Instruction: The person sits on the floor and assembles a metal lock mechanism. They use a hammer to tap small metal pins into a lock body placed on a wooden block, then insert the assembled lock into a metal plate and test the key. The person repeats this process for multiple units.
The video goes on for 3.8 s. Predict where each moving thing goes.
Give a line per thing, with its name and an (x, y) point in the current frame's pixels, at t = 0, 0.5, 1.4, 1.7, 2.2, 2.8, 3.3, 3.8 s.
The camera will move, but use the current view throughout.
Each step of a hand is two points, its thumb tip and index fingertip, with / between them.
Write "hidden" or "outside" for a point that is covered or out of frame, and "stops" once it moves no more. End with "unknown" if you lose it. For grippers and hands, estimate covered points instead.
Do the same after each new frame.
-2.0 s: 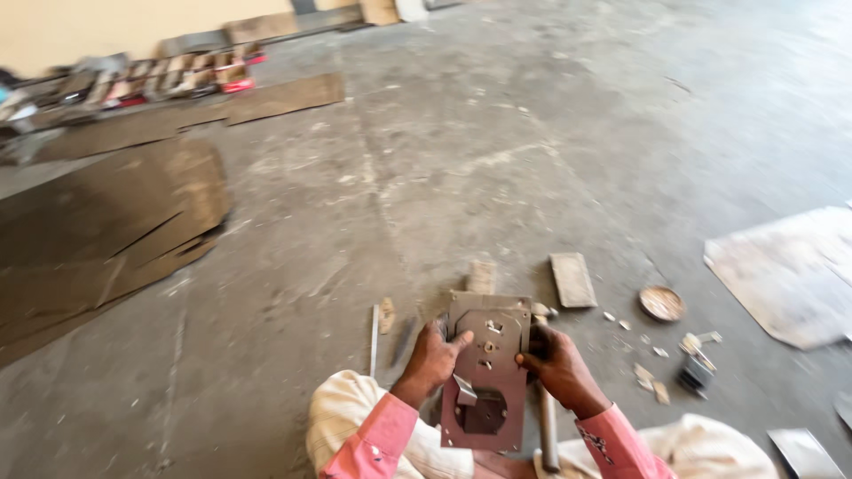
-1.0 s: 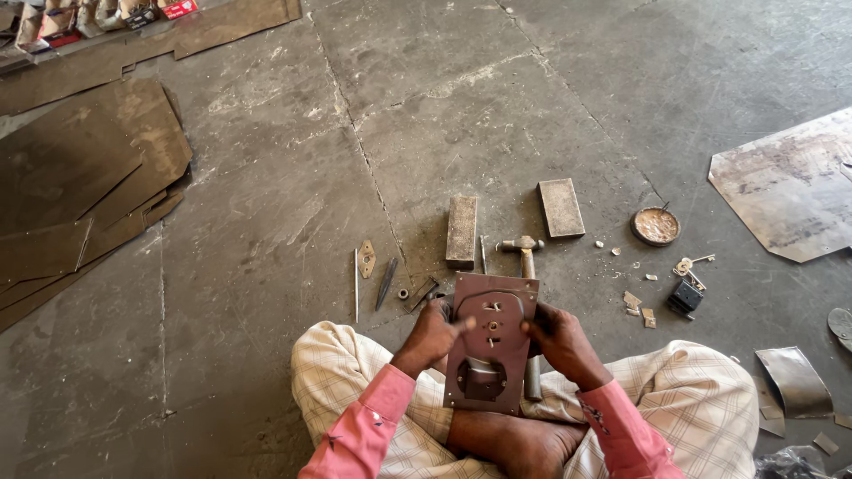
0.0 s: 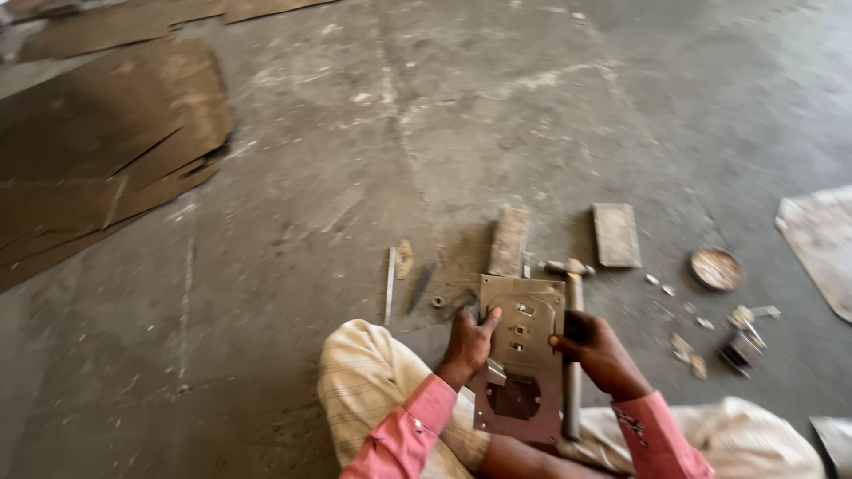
rectangular maroon metal lock plate: (519, 357) (416, 369) (416, 381) stops
small diamond-shaped metal plate: (403, 258) (411, 256) (394, 332) (400, 337) (401, 351) (396, 344) (404, 344) (406, 355)
left hand: (500, 309)/(494, 307) (387, 348)/(392, 345) (391, 341)/(391, 340) (391, 343)/(394, 345) (389, 344)/(393, 341) (384, 344)/(391, 356) stops
right hand: (552, 336)/(551, 321) (419, 271)/(432, 259) (408, 381)/(401, 341) (408, 380)/(403, 344) (432, 350)/(445, 323) (421, 353)/(426, 328) (424, 339)/(426, 332) (423, 352)/(425, 347)

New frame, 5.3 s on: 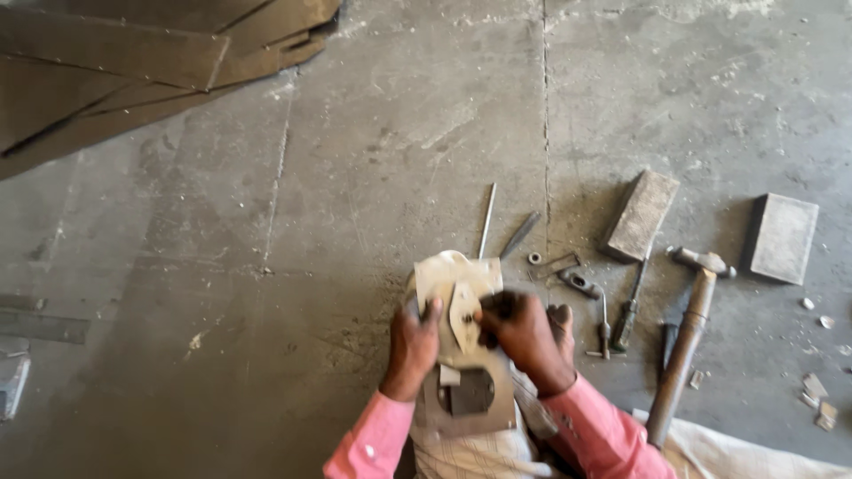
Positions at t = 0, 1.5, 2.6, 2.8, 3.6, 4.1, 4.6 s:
rectangular maroon metal lock plate: (465, 347) (427, 295) stops
small diamond-shaped metal plate: (465, 317) (461, 338) (490, 312) (571, 308) (643, 298) (633, 241) (639, 241)
dark tapered metal punch: (520, 234) (520, 234) (520, 234) (520, 234) (520, 234) (582, 215) (664, 190)
small metal ring: (535, 258) (535, 258) (535, 258) (535, 258) (606, 216) hidden hidden
left hand: (441, 296)/(436, 286) (448, 338)/(447, 321) (485, 308)/(482, 305) (526, 247)/(519, 251) (610, 229)/(607, 222) (517, 224)/(503, 209) (646, 215)/(652, 194)
right hand: (478, 318)/(479, 312) (471, 338)/(481, 341) (499, 316)/(494, 306) (588, 307)/(578, 300) (655, 311)/(665, 295) (649, 249)/(654, 237) (650, 245)/(655, 232)

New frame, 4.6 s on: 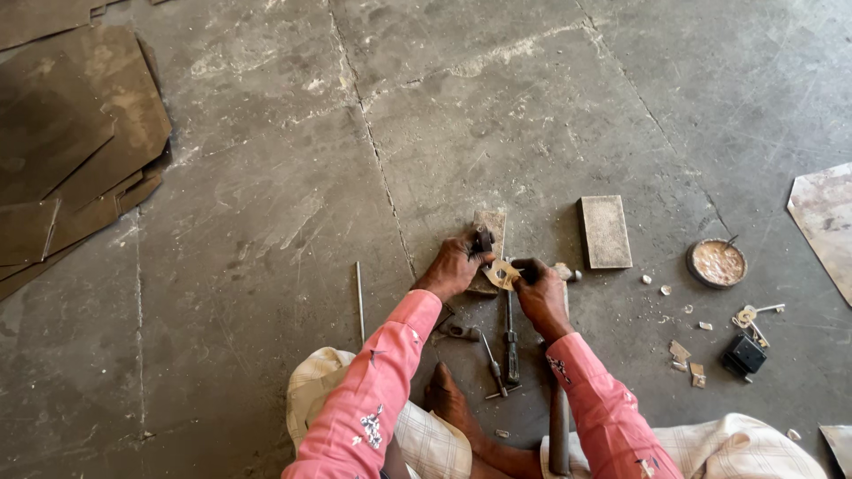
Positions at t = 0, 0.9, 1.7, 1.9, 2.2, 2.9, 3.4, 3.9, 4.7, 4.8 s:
ball-peen hammer with wooden handle: (559, 357) (743, 244) (589, 328) (584, 371) (574, 385) (574, 385) (578, 366) (706, 364) (560, 272) (554, 269)
dark tapered metal punch: (482, 243) (481, 258) (470, 260) (474, 249) (480, 238) (473, 239) (476, 253) (484, 267) (480, 268) (475, 268)
left hand: (495, 253)/(492, 234) (495, 263)/(493, 251) (487, 255)/(484, 239) (488, 240)/(488, 227) (488, 232)/(488, 224) (489, 242)/(487, 231) (495, 253)/(489, 244) (501, 260)/(496, 251) (497, 259)/(491, 250) (491, 250)/(485, 244)
right hand: (512, 275)/(512, 262) (656, 366)/(672, 330) (593, 368)/(609, 357) (575, 376)/(595, 389) (531, 273)/(521, 249) (512, 271)/(508, 261) (564, 371)/(572, 356) (597, 342)/(605, 322) (533, 271)/(547, 262) (530, 261)/(545, 252)

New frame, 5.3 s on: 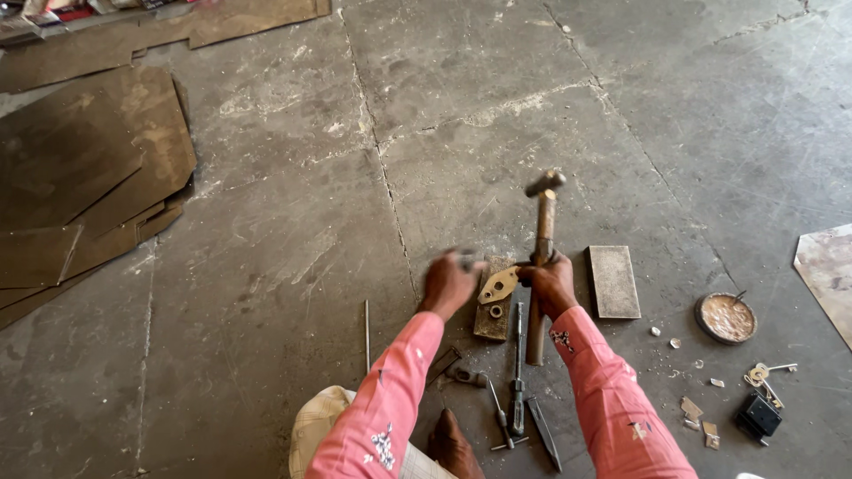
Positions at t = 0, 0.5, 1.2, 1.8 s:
small diamond-shaped metal plate: (499, 285) (477, 274) (482, 279) (473, 309)
ball-peen hammer with wooden handle: (542, 259) (568, 308) (555, 321) (592, 384)
dark tapered metal punch: (467, 261) (448, 268) (449, 273) (449, 290)
left hand: (476, 270)/(468, 263) (472, 272)/(463, 277) (475, 277)/(463, 281) (457, 303)/(466, 303)
right hand: (518, 269)/(529, 259) (558, 322)/(571, 319) (551, 336)/(567, 328) (586, 394)/(602, 401)

